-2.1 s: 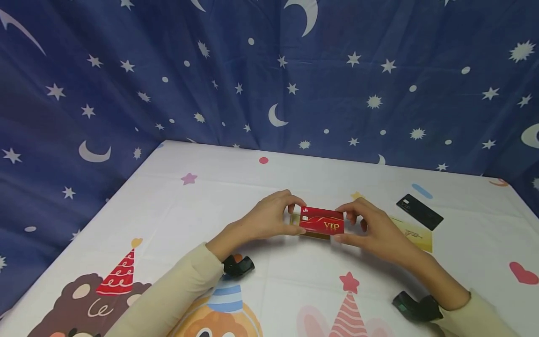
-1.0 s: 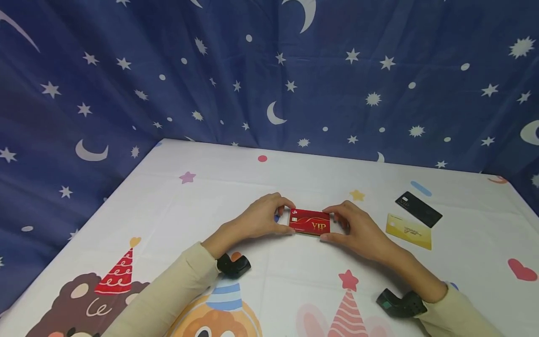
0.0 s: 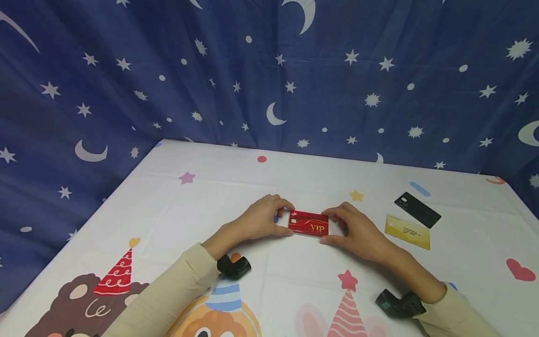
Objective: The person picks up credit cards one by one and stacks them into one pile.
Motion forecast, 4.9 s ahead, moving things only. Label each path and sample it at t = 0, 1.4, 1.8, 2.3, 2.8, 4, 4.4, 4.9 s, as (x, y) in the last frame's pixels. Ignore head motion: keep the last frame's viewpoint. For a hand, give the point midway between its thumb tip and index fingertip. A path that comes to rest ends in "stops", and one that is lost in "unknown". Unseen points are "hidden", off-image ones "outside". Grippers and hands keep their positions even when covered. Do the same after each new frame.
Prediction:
left hand: (292, 222) (293, 219) (311, 210) (351, 216) (378, 224) (388, 226) stops
right hand: (320, 229) (325, 224) (350, 219) (382, 224) (407, 229) (423, 236) (422, 239) (423, 241)

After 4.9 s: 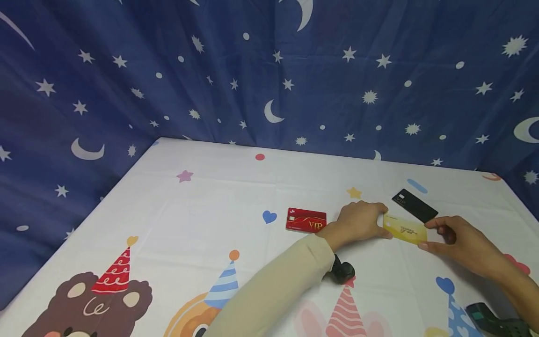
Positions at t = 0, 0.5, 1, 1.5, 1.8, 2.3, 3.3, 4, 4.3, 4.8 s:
yellow-gold card: (405, 230) (405, 229) (404, 229) (406, 232) (406, 230) (407, 229) (394, 218) (375, 215) (361, 212) (343, 209)
left hand: (388, 224) (387, 224) (387, 223) (388, 225) (388, 224) (391, 226) (377, 215) (356, 212) (344, 211) (326, 209)
right hand: (420, 237) (419, 236) (417, 235) (420, 237) (421, 237) (419, 237) (408, 228) (391, 224) (377, 222) (359, 221)

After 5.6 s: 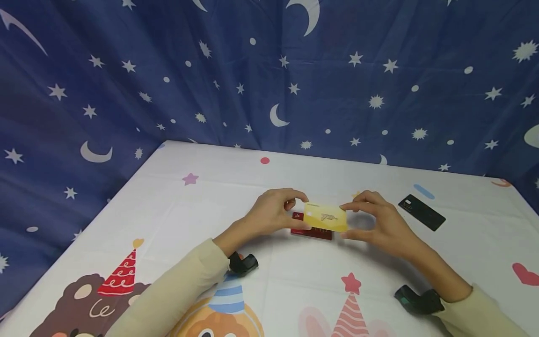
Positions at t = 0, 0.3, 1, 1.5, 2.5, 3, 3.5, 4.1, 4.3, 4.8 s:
yellow-gold card: (325, 217) (316, 219) (310, 223) stops
left hand: (307, 216) (299, 218) (294, 222) (294, 222) (295, 224) (295, 224) (294, 224) (294, 224) (294, 224) (298, 220)
right hand: (340, 224) (331, 226) (324, 229) (325, 229) (326, 231) (326, 230) (327, 231) (326, 231) (326, 231) (343, 215)

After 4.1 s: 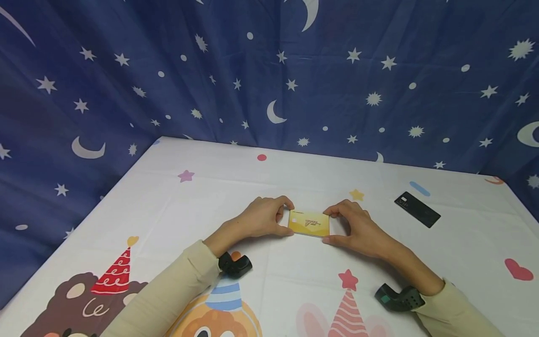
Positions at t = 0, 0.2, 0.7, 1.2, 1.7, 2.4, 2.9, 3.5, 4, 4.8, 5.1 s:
left hand: (291, 221) (291, 221) (295, 218) (331, 213) (378, 220) (407, 231) (398, 228) (398, 227) (398, 228) (397, 209) (398, 206)
right hand: (324, 228) (323, 228) (340, 213) (385, 207) (423, 200) (429, 214) (432, 216) (430, 209) stops

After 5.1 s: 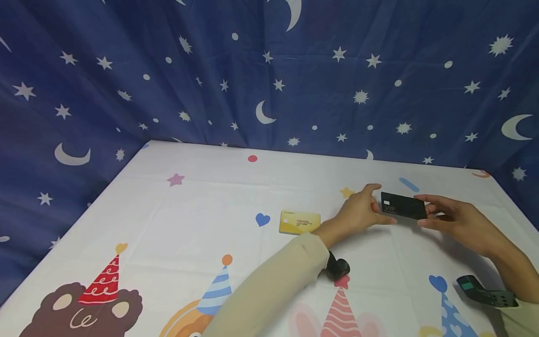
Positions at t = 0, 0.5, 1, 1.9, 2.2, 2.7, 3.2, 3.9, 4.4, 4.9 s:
black VIP card: (403, 206) (401, 208) (401, 207) (397, 202) (389, 203) (373, 204) (348, 205) (323, 208) (311, 211) (304, 216)
left hand: (387, 203) (392, 206) (390, 207) (379, 202) (371, 201) (354, 202) (329, 202) (306, 207) (294, 209) (288, 214)
right hand: (417, 208) (415, 208) (415, 208) (412, 202) (405, 204) (388, 207) (362, 208) (337, 211) (324, 215) (316, 222)

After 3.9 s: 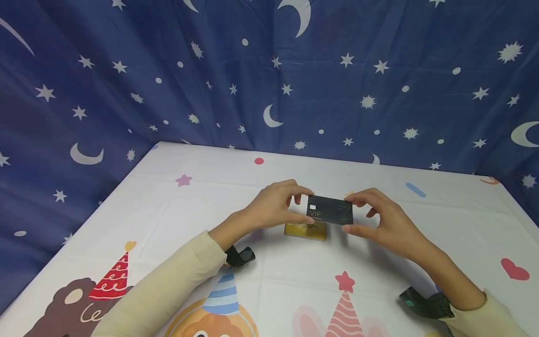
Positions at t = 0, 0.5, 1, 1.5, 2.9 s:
black VIP card: (330, 211) (317, 213) (310, 219) (306, 224) (306, 225)
left hand: (313, 209) (300, 211) (294, 216) (292, 223) (291, 224)
right hand: (343, 214) (330, 218) (322, 225) (317, 229) (317, 230)

